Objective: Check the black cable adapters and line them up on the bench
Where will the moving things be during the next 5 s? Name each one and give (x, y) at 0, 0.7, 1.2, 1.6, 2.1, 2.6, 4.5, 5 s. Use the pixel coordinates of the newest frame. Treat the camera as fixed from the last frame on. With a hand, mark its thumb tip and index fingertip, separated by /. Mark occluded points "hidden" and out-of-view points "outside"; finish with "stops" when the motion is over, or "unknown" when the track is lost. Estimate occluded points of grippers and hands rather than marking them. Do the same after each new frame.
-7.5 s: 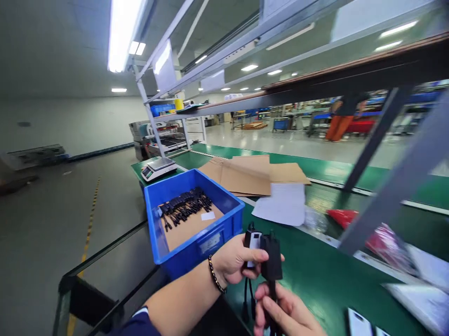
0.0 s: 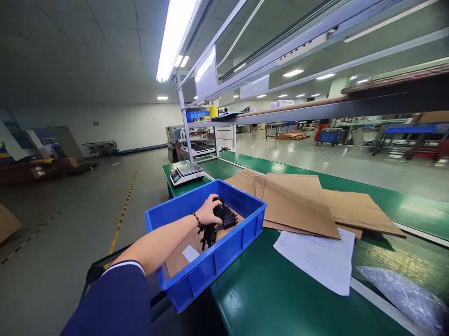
bunch of black cable adapters: (223, 217) (331, 229) outside (406, 331) outside outside hidden hidden
bunch of black cable adapters: hidden (216, 226) (216, 226) (216, 226) (216, 226) (216, 226) (228, 221) (227, 205)
left hand: (222, 225)/(224, 208) (327, 236)/(318, 165) outside/(396, 264) (361, 308)/(351, 263) (287, 290)/(289, 275) outside/(318, 326) (239, 226)/(231, 206) (236, 211)/(230, 187)

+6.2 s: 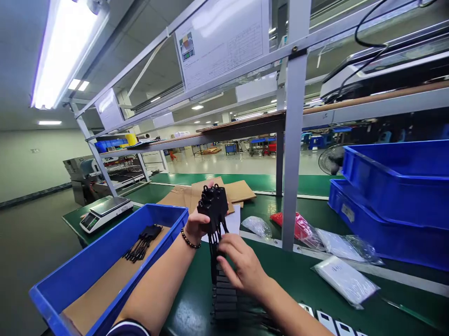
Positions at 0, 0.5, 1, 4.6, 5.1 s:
bunch of black cable adapters: (214, 209) (225, 213) (224, 219) (224, 262) (224, 262)
bunch of black cable adapters: (145, 239) (145, 239) (145, 239) (155, 225) (151, 202)
left hand: (209, 215)/(211, 185) (223, 215)/(218, 192) (205, 212)/(219, 200) (162, 225)/(149, 217) (158, 205)/(147, 190)
right hand: (222, 262)/(217, 256) (214, 226)/(238, 205) (217, 230)/(229, 200) unknown

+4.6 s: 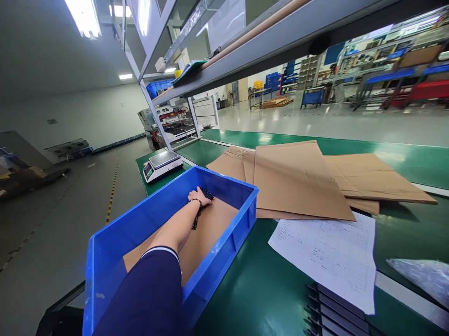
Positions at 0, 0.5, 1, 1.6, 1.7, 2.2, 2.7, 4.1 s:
bunch of black cable adapters: (203, 199) (198, 177) hidden hidden hidden hidden (379, 270) (333, 300)
left hand: (212, 202)/(198, 188) (208, 184)/(193, 155) unknown

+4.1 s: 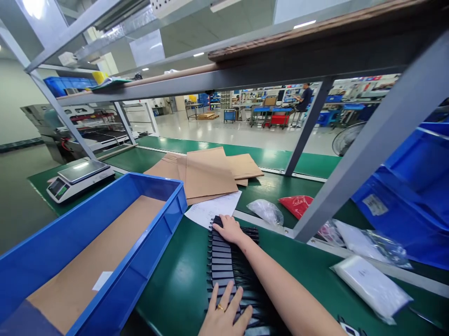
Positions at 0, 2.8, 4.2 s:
bunch of black cable adapters: (223, 230) (236, 251) (236, 251)
small white paper slip: (102, 280) (208, 316) outside
left hand: (244, 332)/(253, 309) outside/(209, 315) outside/(207, 322)
right hand: (215, 224)/(219, 215) outside outside

